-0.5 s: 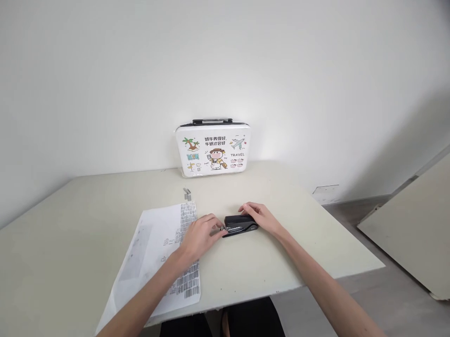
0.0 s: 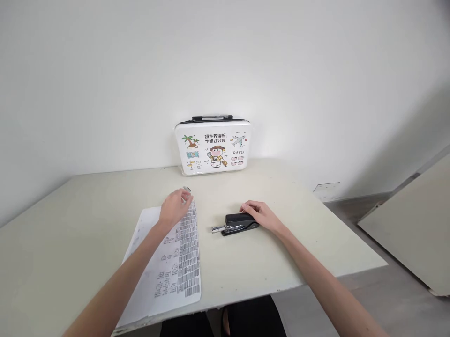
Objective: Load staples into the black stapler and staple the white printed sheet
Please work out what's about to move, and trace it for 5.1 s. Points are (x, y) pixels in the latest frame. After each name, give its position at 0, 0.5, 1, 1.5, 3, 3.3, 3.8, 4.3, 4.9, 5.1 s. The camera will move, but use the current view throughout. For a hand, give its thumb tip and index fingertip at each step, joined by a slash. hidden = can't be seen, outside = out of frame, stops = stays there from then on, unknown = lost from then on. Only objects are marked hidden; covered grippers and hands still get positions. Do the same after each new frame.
silver staple strip: hidden hidden (194, 189) (201, 197) (221, 225) (220, 225) (220, 225) (220, 227) hidden hidden
left hand: (193, 199)/(190, 198) (192, 188)/(187, 189) (196, 188)/(192, 188) (210, 201)/(205, 199) (233, 229)/(224, 228) (233, 228)/(224, 228) (232, 228)/(224, 228) (231, 231)/(223, 230) (221, 239)/(221, 233) (228, 238)/(225, 232)

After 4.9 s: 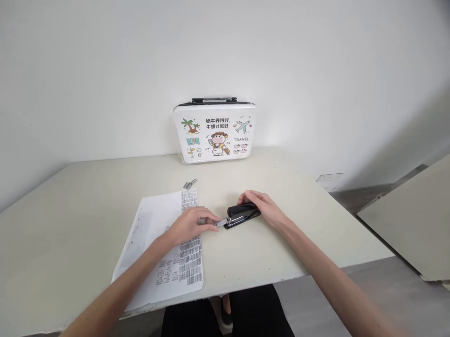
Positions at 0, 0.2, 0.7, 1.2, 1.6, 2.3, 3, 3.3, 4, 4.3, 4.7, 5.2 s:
black stapler with orange button: (242, 214) (242, 214) (242, 216) (241, 220) (249, 227) (256, 230) (256, 228) (255, 230) (254, 229) (253, 230) (253, 230) (266, 225)
white printed sheet: (160, 246) (160, 246) (160, 246) (157, 260) (170, 262) (202, 240) (210, 221) (211, 217) stops
left hand: (222, 229)/(222, 223) (229, 228)/(226, 221) (231, 225)/(225, 218) (195, 315)/(195, 254) (211, 287)/(224, 255) (241, 264)/(239, 225) (254, 255)/(249, 218) (256, 245)/(247, 212) stops
right hand: (247, 191)/(242, 203) (246, 191)/(240, 203) (245, 194)/(240, 206) (243, 200)/(245, 215) (253, 205)/(254, 222) (255, 209)/(254, 224) (242, 212)/(243, 224) (243, 213)/(242, 224) (245, 217)/(240, 220) (245, 218)/(240, 219) (245, 219)/(240, 218) (243, 222)/(239, 210)

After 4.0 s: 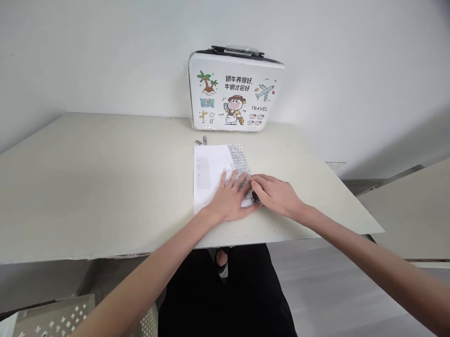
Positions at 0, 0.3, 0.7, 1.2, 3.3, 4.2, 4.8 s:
black stapler with orange button: (262, 195) (260, 196) (260, 196) (273, 193) (299, 189) (240, 194) (238, 197)
white printed sheet: (224, 177) (223, 177) (222, 177) (222, 178) (309, 181) stops
right hand: (255, 183)/(248, 186) (255, 184)/(248, 186) (255, 184)/(248, 185) (252, 187)/(247, 177) (300, 191)/(299, 189) (263, 184)/(252, 184) (242, 203)/(242, 195)

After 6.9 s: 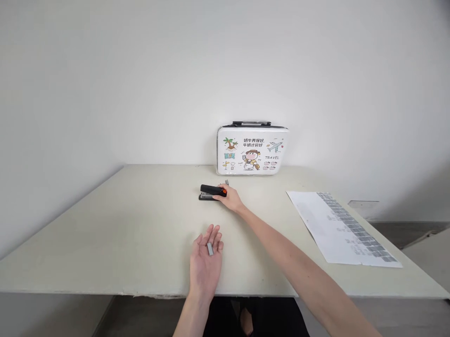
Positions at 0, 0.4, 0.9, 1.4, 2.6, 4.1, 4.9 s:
white printed sheet: (337, 227) (337, 227) (337, 227) (337, 227) (323, 225) (327, 225) (327, 225)
silver staple strip: (210, 249) (211, 247) (227, 238) (308, 213) (358, 215) stops
left hand: (205, 235)/(211, 225) (201, 234)/(211, 223) (212, 228)/(223, 221) (213, 229)/(220, 219) (215, 229)/(221, 223) (216, 230)/(220, 224) (277, 258)/(276, 252)
right hand: (214, 195)/(216, 189) (215, 237)/(211, 224) (228, 246)/(226, 233) (310, 216)/(309, 210) (340, 235)/(334, 222) (275, 247)/(269, 231) (276, 247)/(269, 232)

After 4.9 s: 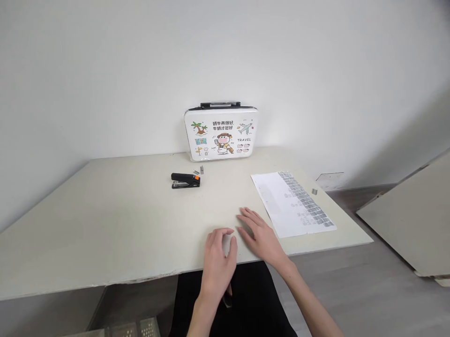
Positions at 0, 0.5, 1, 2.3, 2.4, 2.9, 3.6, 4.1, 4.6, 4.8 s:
black stapler with orange button: (186, 181) (186, 181) (186, 181) (186, 181) (185, 183) (230, 186) (239, 196) stops
white printed sheet: (290, 203) (290, 203) (290, 203) (192, 237) (178, 236) (170, 222) (183, 201) (181, 188) stops
right hand: (240, 229)/(236, 217) (241, 226)/(235, 215) (271, 219)/(262, 211) (199, 188)/(195, 177) (193, 186)/(190, 177) (234, 187)/(236, 186) (249, 195)/(243, 192) (252, 189)/(246, 190) (244, 198)/(243, 194) (243, 198)/(243, 195)

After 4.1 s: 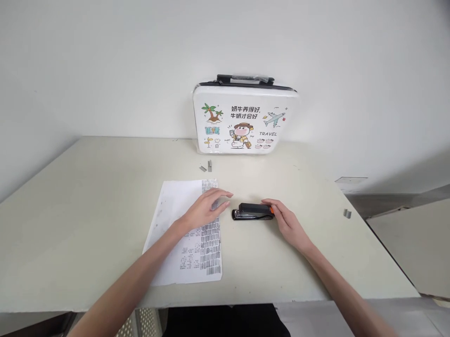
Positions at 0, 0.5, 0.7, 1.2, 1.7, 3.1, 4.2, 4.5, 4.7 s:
silver staple strip: (202, 168) (202, 168) (202, 168) (201, 169) (193, 178) (203, 183) (232, 211) stops
left hand: (228, 203)/(233, 199) (242, 219)/(240, 213) (233, 218)/(231, 215) (203, 171)/(205, 170) (199, 177)/(195, 175) (199, 179)/(207, 185) (233, 211)/(237, 212) (231, 214)/(232, 211) (230, 214)/(231, 213)
right hand: (274, 206)/(262, 203) (260, 216)/(258, 208) stops

